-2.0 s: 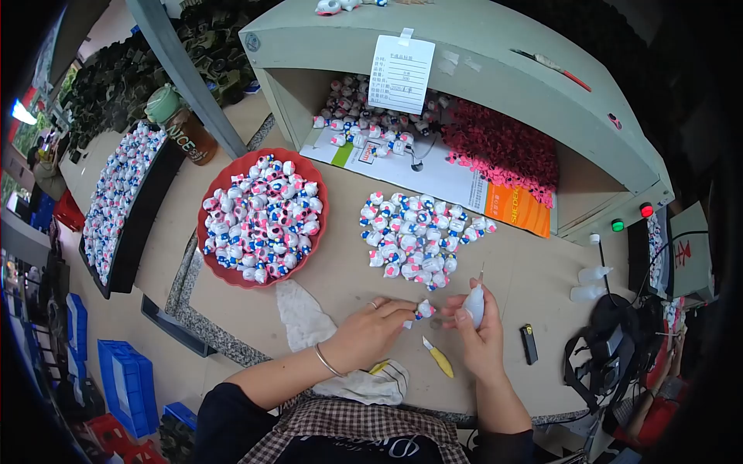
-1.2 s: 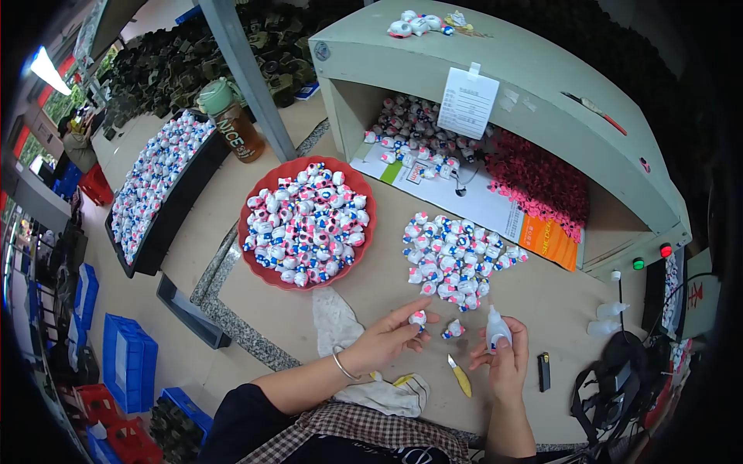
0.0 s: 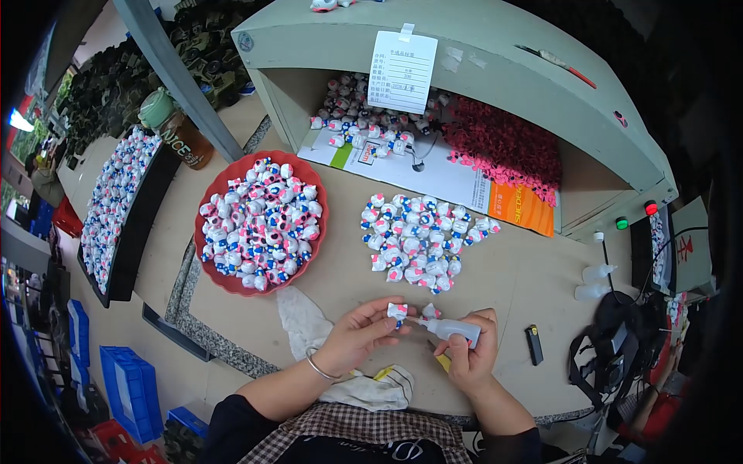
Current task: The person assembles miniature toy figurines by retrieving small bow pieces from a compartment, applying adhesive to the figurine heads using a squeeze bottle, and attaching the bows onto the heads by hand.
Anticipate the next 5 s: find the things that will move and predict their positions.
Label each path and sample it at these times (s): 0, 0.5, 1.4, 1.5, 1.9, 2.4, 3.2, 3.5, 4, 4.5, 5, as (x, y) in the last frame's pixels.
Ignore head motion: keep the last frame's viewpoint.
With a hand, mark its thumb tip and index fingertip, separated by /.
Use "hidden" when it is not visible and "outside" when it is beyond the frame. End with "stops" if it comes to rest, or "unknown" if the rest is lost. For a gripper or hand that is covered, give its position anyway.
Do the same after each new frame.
translucent glue squeeze bottle: (456, 332) (458, 332) (457, 335) (461, 332) (458, 333) (454, 334) (518, 268) (457, 152) (492, 186) (459, 332) (440, 322)
right hand: (453, 336)/(461, 324) (455, 336)/(465, 324) (455, 339)/(464, 327) (457, 337)/(464, 326) (455, 337)/(462, 326) (449, 338)/(458, 328) (492, 260)/(497, 252) (460, 159)/(460, 148) (476, 192)/(484, 186) (428, 334)/(430, 328) (411, 326)/(415, 320)

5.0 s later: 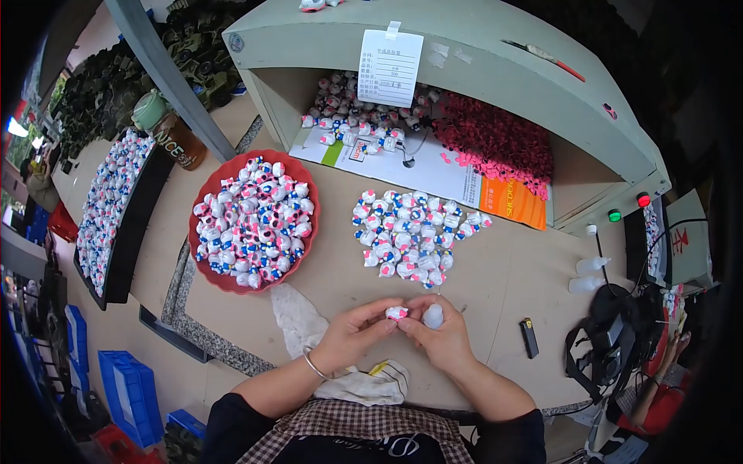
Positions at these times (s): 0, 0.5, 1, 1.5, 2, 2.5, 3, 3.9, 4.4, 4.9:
translucent glue squeeze bottle: (433, 316) (429, 322) (427, 322) (506, 246) (457, 258) (476, 307) (442, 341) (451, 331) stops
small white cat figurine: hidden hidden hidden hidden hidden (382, 314) (399, 318) (389, 305) stops
left hand: (392, 326)/(400, 303) (387, 327)/(398, 306) (386, 325)/(395, 304) (352, 252)/(345, 225) (393, 253)/(399, 230) (379, 325)/(379, 308) (397, 330)/(404, 305) (380, 318)/(387, 292) stops
right hand: (404, 320)/(408, 314) (403, 326)/(407, 317) (401, 325)/(406, 315) (496, 246)/(499, 225) (442, 257)/(440, 234) (462, 312)/(465, 293) (425, 347)/(438, 312) (446, 336)/(457, 321) (445, 333)/(453, 320) (442, 333)/(457, 319)

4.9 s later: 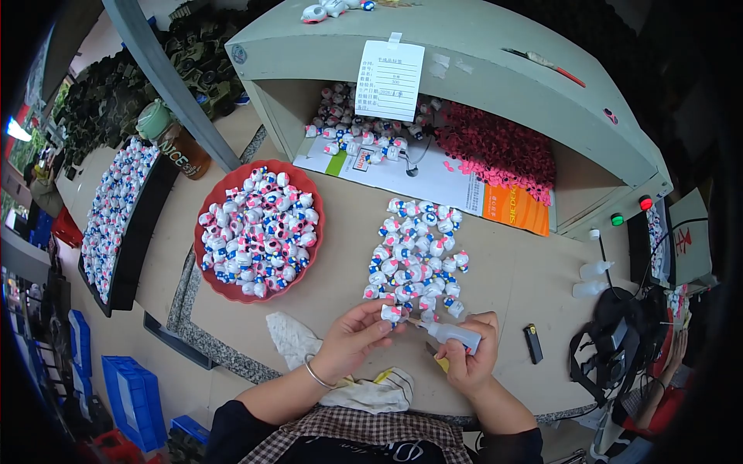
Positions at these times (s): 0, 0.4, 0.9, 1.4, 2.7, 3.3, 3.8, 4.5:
translucent glue squeeze bottle: (456, 335) (452, 340) (451, 338) (452, 340) (473, 138) (488, 194) (507, 196) (504, 291)
small white cat figurine: (391, 313) (391, 314) (395, 318) (392, 316) (397, 320) (399, 324) (402, 331) (401, 325)
left hand: (384, 325)/(391, 302) (388, 327)/(391, 303) (390, 332)/(393, 307) (389, 331)/(388, 304) (391, 333)/(395, 307) (393, 337)/(398, 312) stops
right hand: (445, 340)/(460, 327) (449, 343)/(458, 331) (443, 342)/(455, 330) (445, 342)/(455, 333) (481, 149)/(467, 126) (492, 201)/(491, 188) (502, 199)/(505, 190) (474, 295)/(471, 287)

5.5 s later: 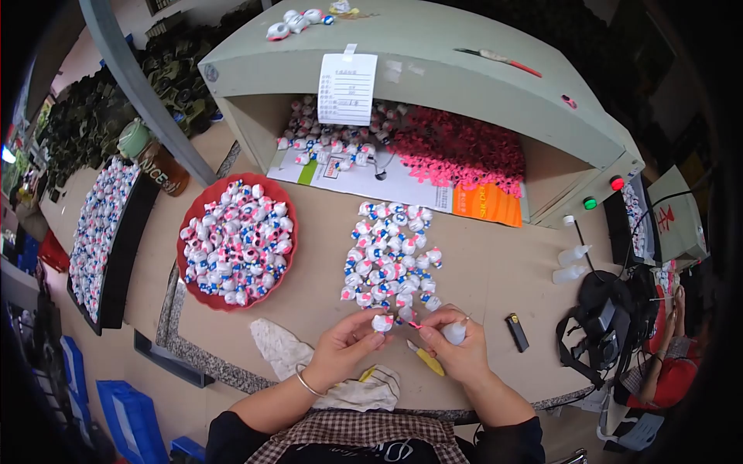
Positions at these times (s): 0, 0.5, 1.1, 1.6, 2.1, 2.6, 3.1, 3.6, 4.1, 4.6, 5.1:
translucent glue squeeze bottle: (454, 332) (424, 332) (419, 339) (441, 309) (440, 307) (427, 326) (430, 328) (430, 327) (434, 327) (431, 326) (427, 328)
small white cat figurine: hidden hidden hidden (375, 311) (346, 305) (368, 314) stops
tiny pink bow piece: (414, 325) (391, 333) (390, 334) hidden hidden hidden hidden hidden hidden hidden hidden
left hand: (379, 340)/(381, 314) (382, 343)/(387, 318) (378, 340)/(387, 322) (322, 296)/(318, 275) (345, 314)/(350, 297) (367, 324)/(374, 299) (363, 324)/(368, 297) (364, 325)/(370, 298) (363, 325)/(368, 299) (367, 326)/(368, 299) (371, 330)/(374, 302)
right hand: (424, 331)/(424, 326) (397, 338)/(400, 334) (392, 341)/(396, 328) (426, 318)/(437, 292) (435, 316)/(436, 291) (427, 333)/(431, 316) (430, 335)/(435, 321) (424, 331)/(434, 319) (427, 331)/(439, 317) (428, 330)/(436, 319) (421, 333)/(430, 319)

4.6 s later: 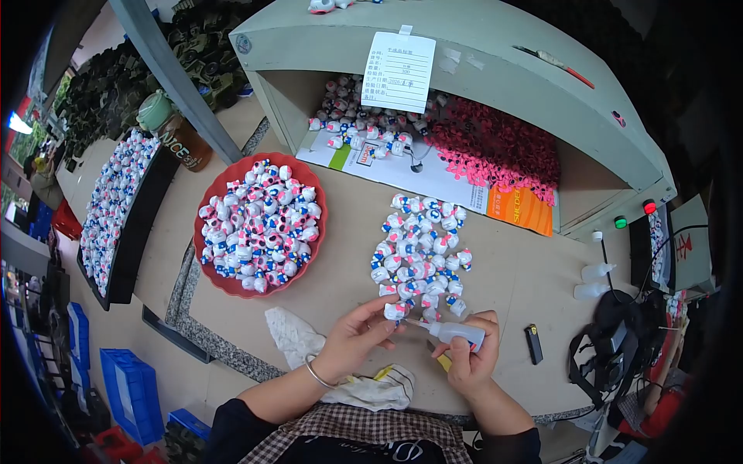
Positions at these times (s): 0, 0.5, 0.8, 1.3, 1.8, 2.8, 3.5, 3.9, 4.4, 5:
translucent glue squeeze bottle: (459, 334) (453, 335) (453, 339) (500, 300) (457, 180) (444, 329) (436, 333) (448, 332) (481, 311) (465, 337)
small white cat figurine: (395, 312) (398, 315) (395, 313) (397, 316) (395, 313) (406, 322) (404, 324) (341, 282) hidden hidden
small white cat figurine: hidden hidden hidden hidden hidden hidden hidden hidden (388, 294) (404, 311)
tiny pink bow piece: hidden hidden hidden hidden hidden (407, 329) (410, 326) (345, 277) hidden hidden
left hand: (391, 327)/(395, 298) (395, 331)/(401, 302) (392, 329)/(397, 300) (394, 332)/(400, 303) (390, 328)/(396, 298) (400, 337)/(408, 310) (395, 333)/(406, 314) (338, 294)/(346, 271) (386, 305)/(383, 285) (395, 320)/(406, 300)
right hand: (454, 338)/(464, 327) (447, 340)/(458, 326) (443, 343)/(457, 331) (487, 305)/(498, 290) (462, 193)/(462, 178) (416, 331)/(419, 327) (409, 332)/(416, 325) (421, 329)/(426, 311) (470, 319)/(479, 288) (468, 345)/(469, 326)

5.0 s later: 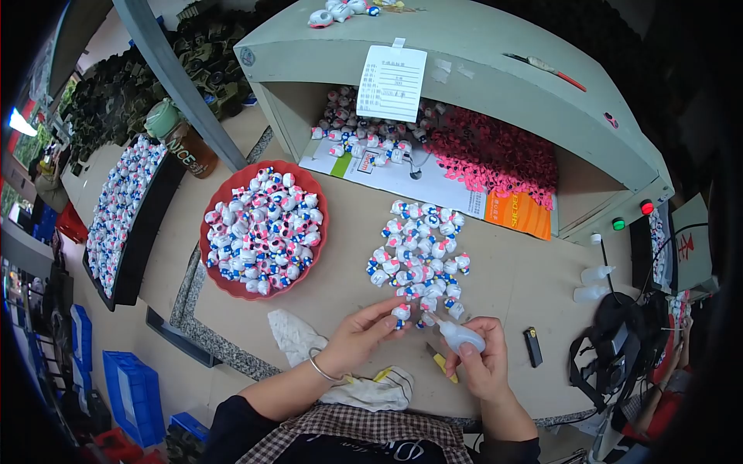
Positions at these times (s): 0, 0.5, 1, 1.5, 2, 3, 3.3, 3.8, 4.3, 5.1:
translucent glue squeeze bottle: (461, 338) (457, 338) (453, 336) (456, 335) (454, 338) (449, 339) (455, 338) (491, 219) (463, 209) (444, 331)
tiny pink bow piece: hidden hidden hidden hidden hidden hidden hidden hidden (468, 183) (408, 329)
right hand: (464, 346)/(465, 327) (455, 344)/(461, 330) (447, 342)/(457, 329) (448, 341)/(462, 326) (449, 341)/(459, 329) (442, 343)/(453, 332) (451, 340)/(461, 328) (474, 217)/(477, 213) (471, 212)/(468, 204) (415, 334)/(420, 328)

